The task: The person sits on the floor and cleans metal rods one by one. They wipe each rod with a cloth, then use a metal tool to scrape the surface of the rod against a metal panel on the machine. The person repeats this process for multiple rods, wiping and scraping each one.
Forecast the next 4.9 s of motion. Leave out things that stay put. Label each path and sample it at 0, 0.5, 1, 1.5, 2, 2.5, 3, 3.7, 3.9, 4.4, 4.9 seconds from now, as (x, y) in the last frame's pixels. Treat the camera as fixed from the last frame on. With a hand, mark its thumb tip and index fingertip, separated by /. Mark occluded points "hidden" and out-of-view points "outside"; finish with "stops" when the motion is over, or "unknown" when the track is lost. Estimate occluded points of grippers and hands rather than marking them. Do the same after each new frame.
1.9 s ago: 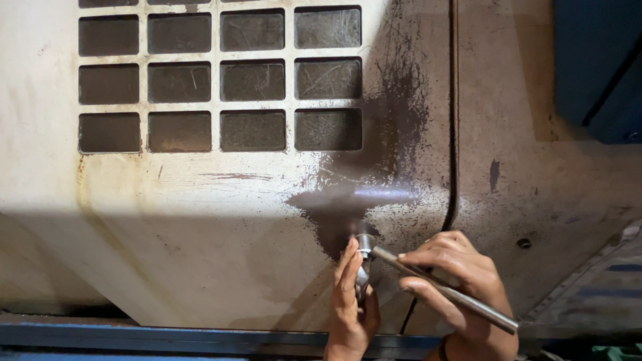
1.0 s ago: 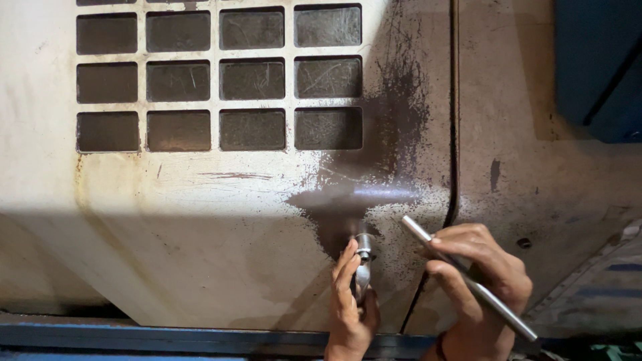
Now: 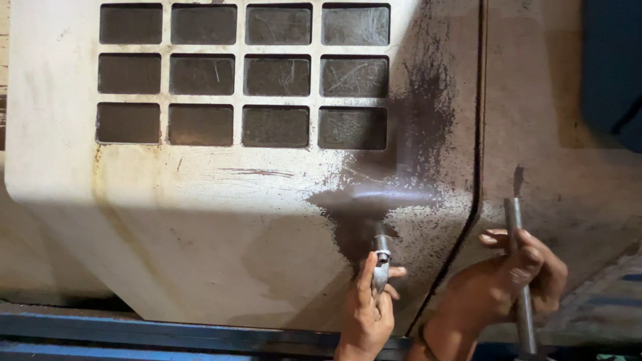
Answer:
steel rod: (521, 277) (487, 272) (488, 275) (486, 274) (486, 271) (464, 261) (414, 223) (450, 186) stops
left hand: (385, 290)/(370, 254) (384, 292)/(373, 257) (385, 296)/(373, 258) (385, 295)/(373, 258) (383, 295)/(369, 255) (379, 286)/(369, 249) (378, 270)/(379, 240) (381, 262)/(389, 249) stops
right hand: (535, 256)/(524, 244) (509, 258)/(494, 248) (511, 260)/(493, 251) (508, 259)/(493, 250) (506, 257)/(491, 245) (474, 241)/(472, 230) (409, 190)/(421, 177) (431, 169)/(446, 154) stops

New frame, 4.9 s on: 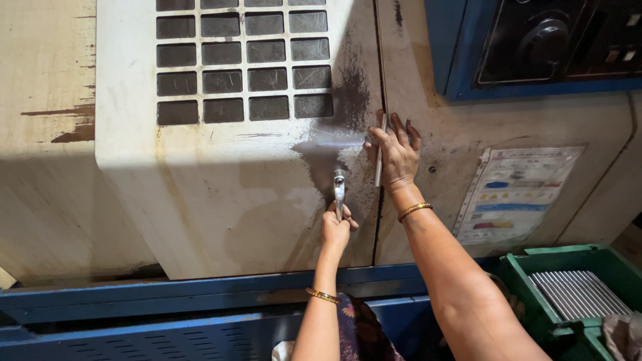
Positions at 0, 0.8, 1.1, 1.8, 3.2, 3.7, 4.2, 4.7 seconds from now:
steel rod: (380, 149) (381, 150) (381, 150) (381, 151) (380, 151) (379, 151) (379, 151) (398, 151)
left hand: (347, 218)/(351, 208) (347, 219)/(351, 210) (348, 219)/(351, 210) (347, 219)/(350, 210) (349, 219)/(350, 209) (347, 220)/(348, 210) (345, 222)/(348, 212) (338, 224)/(343, 221)
right hand: (368, 140)/(373, 131) (368, 141)/(374, 132) (368, 140)/(374, 131) (368, 140)/(374, 131) (368, 142)/(374, 131) (366, 142)/(373, 131) (366, 143)/(372, 132) (380, 145)/(391, 131)

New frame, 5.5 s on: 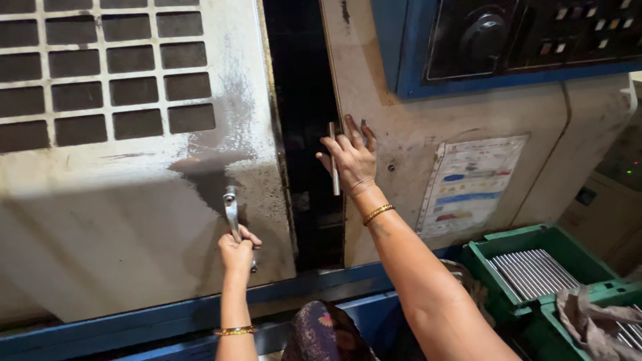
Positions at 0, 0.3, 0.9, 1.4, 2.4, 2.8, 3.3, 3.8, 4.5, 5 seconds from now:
steel rod: (334, 158) (360, 156) (399, 154) (320, 166) (305, 154) (294, 157) (279, 146) stops
steel rod: hidden hidden (281, 135) (281, 135) (307, 145) (305, 136) (295, 157) (286, 144) stops
white sliding machine door with grid window: (115, 141) (107, 143) (96, 145) (105, 143) (98, 146) stops
left hand: (251, 238)/(250, 231) (241, 239)/(239, 231) (218, 237)/(204, 223) (205, 223)/(200, 189) (204, 226)/(203, 196) (204, 229)/(203, 198) (204, 227)/(204, 198) (208, 223)/(207, 197) (206, 227)/(205, 200) (203, 229)/(201, 201)
right hand: (318, 152)/(325, 140) (342, 149)/(348, 137) (368, 148)/(376, 136) (298, 154)/(294, 156) (322, 135)/(307, 140) (314, 128)/(298, 140) (288, 138)/(287, 157) (267, 145)/(294, 137) (267, 149)/(293, 137) (265, 152)/(291, 136)

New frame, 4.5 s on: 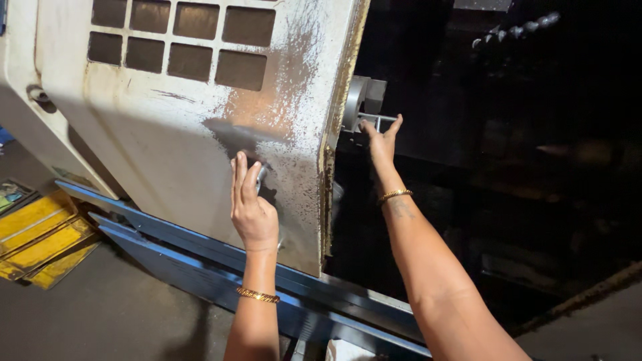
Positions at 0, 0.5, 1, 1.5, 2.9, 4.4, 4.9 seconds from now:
steel rod: (378, 125) (378, 126) (380, 130) (459, 153) hidden outside outside
white sliding machine door with grid window: (169, 75) (169, 75) (169, 75) (172, 74) (254, 84) (408, 114) (408, 114)
left hand: (251, 189)/(254, 163) (248, 190)/(251, 162) (249, 188)/(252, 160) (254, 188)/(256, 159) (345, 204)/(345, 193) (488, 270)/(497, 261) (479, 305)/(478, 279)
right hand: (364, 119)/(404, 112) (360, 122)/(401, 111) (358, 123)/(405, 110) (432, 143)/(427, 149) outside outside outside

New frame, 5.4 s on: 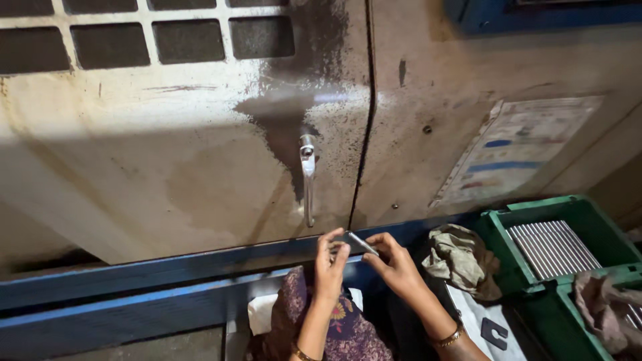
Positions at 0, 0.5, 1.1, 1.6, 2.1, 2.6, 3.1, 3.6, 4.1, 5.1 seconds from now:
steel rod: (365, 246) (366, 254) (377, 267) (370, 255) (371, 255) (378, 261) (376, 264) (384, 264) (487, 225) (525, 254)
left hand: (348, 247)/(341, 231) (360, 250)/(363, 245) (364, 254)/(366, 252) (365, 252)/(363, 250) (370, 257)/(368, 247) (384, 265)/(378, 254) (376, 259)/(371, 261) (379, 255)/(378, 261) (429, 255)/(433, 245) (428, 259)/(433, 258)
right hand: (366, 256)/(369, 245) (370, 263)/(368, 259) (382, 260)/(370, 272) (374, 262)/(373, 262) (370, 266)/(371, 259) (375, 264)/(376, 259) (374, 268)/(376, 264) (381, 267)/(380, 261) (479, 232)/(480, 222) (516, 250)/(525, 252)

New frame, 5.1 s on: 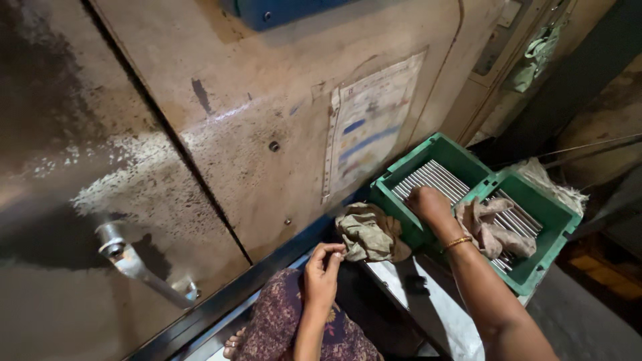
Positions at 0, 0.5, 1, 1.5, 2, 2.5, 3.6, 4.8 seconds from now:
beige wiping cloth: (369, 234) (369, 234) (359, 228) (354, 227) (369, 230) (233, 322) (247, 282) (283, 271)
left hand: (338, 253)/(342, 250) (331, 257)/(335, 252) (335, 255)/(339, 251) (331, 255)/(335, 250) (307, 262)/(304, 252) (258, 275)/(270, 246) (233, 275)/(255, 251) (290, 256)/(288, 240)
right hand: (406, 201)/(412, 199) (339, 260)/(339, 220) (347, 225)/(355, 227) (353, 232)/(355, 220) (359, 179)/(351, 172) (296, 234)/(237, 254) (238, 281)/(240, 268) (315, 239)/(308, 224)

